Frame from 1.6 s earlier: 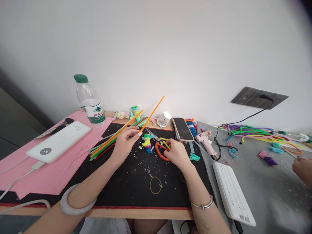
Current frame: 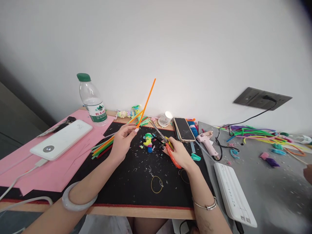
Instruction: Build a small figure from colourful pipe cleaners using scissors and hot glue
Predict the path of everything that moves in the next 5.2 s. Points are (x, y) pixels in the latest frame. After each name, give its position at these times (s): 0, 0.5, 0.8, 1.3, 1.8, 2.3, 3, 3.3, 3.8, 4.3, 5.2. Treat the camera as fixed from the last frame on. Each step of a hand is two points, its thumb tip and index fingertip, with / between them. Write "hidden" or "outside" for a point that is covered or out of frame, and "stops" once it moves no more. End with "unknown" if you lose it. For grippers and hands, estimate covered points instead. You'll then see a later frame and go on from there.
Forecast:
long orange pipe cleaner: (147, 103) (159, 110) (160, 112) (163, 116) (158, 116) (160, 117) (163, 119) (164, 119) (165, 121) (164, 120) (163, 123)
scissors with red and yellow handles: (166, 141) (163, 147) (161, 146) (162, 147) (163, 144) (162, 147) stops
left hand: (139, 130)/(138, 128) (145, 135)/(145, 133) (146, 136)/(147, 136) (148, 138)/(148, 138) (148, 137)/(148, 138) (148, 137)/(148, 138) (149, 139)/(150, 141) stops
right hand: (163, 149)/(172, 148) (161, 154)/(168, 154) (160, 155)/(166, 154) (161, 155)/(168, 155) (163, 153)/(170, 154) (160, 156)/(164, 156) (161, 156)/(167, 157) (160, 156)/(167, 158) (161, 157)/(166, 158) (161, 156)/(169, 157) (165, 158)/(171, 157)

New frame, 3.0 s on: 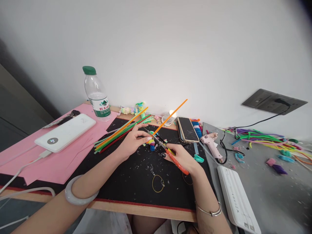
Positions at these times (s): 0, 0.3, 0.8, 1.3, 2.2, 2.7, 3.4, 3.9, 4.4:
long orange pipe cleaner: (169, 118) (171, 118) (171, 119) (170, 118) (169, 121) (159, 129) stops
scissors with red and yellow handles: (165, 148) (165, 148) (165, 148) (165, 147) (165, 148) (166, 145) (168, 140) stops
short orange pipe cleaner piece: hidden hidden hidden hidden hidden (149, 138) (156, 145) (169, 137) (165, 139)
left hand: (152, 138)/(153, 139) (152, 138)/(152, 139) (152, 138)/(152, 139) (151, 138)/(152, 139) (151, 139)/(150, 140) (149, 136)/(148, 138) (155, 147)/(155, 147) (147, 133)/(147, 129) (146, 130)/(144, 133)
right hand: (163, 155)/(170, 157) (163, 155)/(169, 157) (163, 156)/(169, 158) (163, 156)/(172, 157) (168, 157)/(174, 157) (168, 152)/(174, 155) (160, 145)/(160, 148) (174, 137)/(173, 143) (170, 138)/(168, 143)

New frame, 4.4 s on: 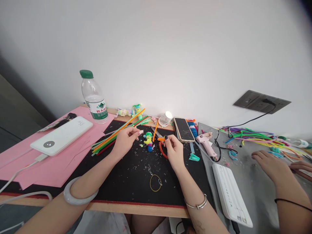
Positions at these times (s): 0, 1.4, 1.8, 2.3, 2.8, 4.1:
long orange pipe cleaner: (156, 131) (156, 131) (156, 131) (156, 131) (157, 130) (150, 135)
short orange pipe cleaner piece: (161, 139) (157, 145) (157, 144) (146, 145) (133, 144) (133, 144)
left hand: (144, 131)/(142, 134) (141, 126)/(142, 132) (142, 127)/(137, 139) (137, 125)/(136, 127) (133, 124)/(132, 131) (145, 135)/(140, 130)
right hand: (167, 138)/(165, 144) (161, 142)/(161, 146) (162, 141)/(162, 147) (150, 146)/(147, 145) (162, 141)/(155, 135) (162, 140)/(162, 140)

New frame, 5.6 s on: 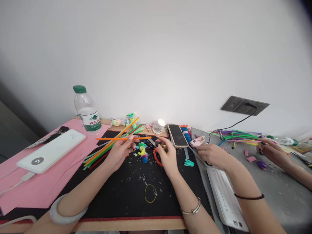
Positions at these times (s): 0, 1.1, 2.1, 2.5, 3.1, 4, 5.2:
long orange pipe cleaner: (125, 138) (157, 147) (159, 151) (159, 151) (155, 150) (149, 154) (165, 147)
left hand: (133, 137)/(137, 138) (140, 144)/(141, 143) (142, 144)/(141, 150) (142, 145)/(142, 150) (149, 177)/(141, 179) (144, 188)/(138, 188) (148, 154)/(147, 158)
right hand: (158, 146)/(156, 139) (152, 146)/(152, 149) (149, 148)/(150, 156) (149, 148)/(150, 156) (144, 156)/(152, 165) (140, 161)/(141, 174) (152, 147)/(152, 158)

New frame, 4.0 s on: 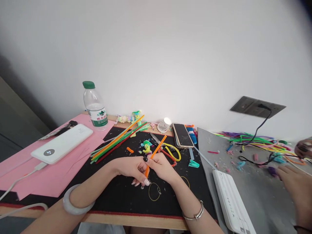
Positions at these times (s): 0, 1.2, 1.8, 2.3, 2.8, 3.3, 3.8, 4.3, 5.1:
long orange pipe cleaner: (155, 153) (171, 146) (169, 147) (169, 147) (168, 147) (169, 147) (171, 151) (168, 150) (164, 152)
left hand: (149, 187)/(143, 186) (154, 153)/(152, 156) (153, 154)/(147, 160) (153, 153)/(146, 161) (154, 157)/(147, 163) (152, 154)/(154, 149) (152, 153)/(154, 152) (152, 148)/(151, 146) (151, 144)/(149, 149)
right hand: (145, 159)/(146, 172) (158, 146)/(158, 157) (158, 147)/(158, 158) (160, 144)/(159, 157) (159, 145)/(159, 157) (159, 144)/(157, 156) (156, 147)/(159, 157) (159, 145)/(158, 155) (154, 147)/(152, 156)

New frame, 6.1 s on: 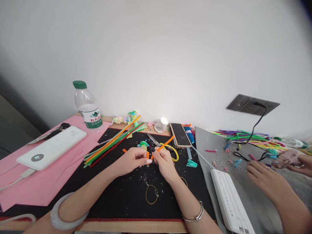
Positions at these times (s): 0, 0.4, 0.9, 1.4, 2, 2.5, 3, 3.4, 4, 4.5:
long orange pipe cleaner: (161, 147) (152, 150) (160, 146) (162, 146) (165, 147) (165, 148) (165, 148) (165, 147) (165, 147) (162, 146)
left hand: (152, 160)/(142, 165) (151, 173)/(142, 177) (152, 162)/(146, 164) (149, 155)/(150, 159) (148, 154)/(151, 156) (148, 150)/(148, 156) (150, 152)/(148, 159) (151, 154)/(145, 161) (150, 151)/(147, 158) (151, 158)/(144, 162)
right hand: (153, 149)/(157, 161) (146, 157)/(150, 169) (154, 148)/(157, 159) (155, 147)/(158, 158) (156, 146)/(158, 158) (154, 146)/(154, 155) stops

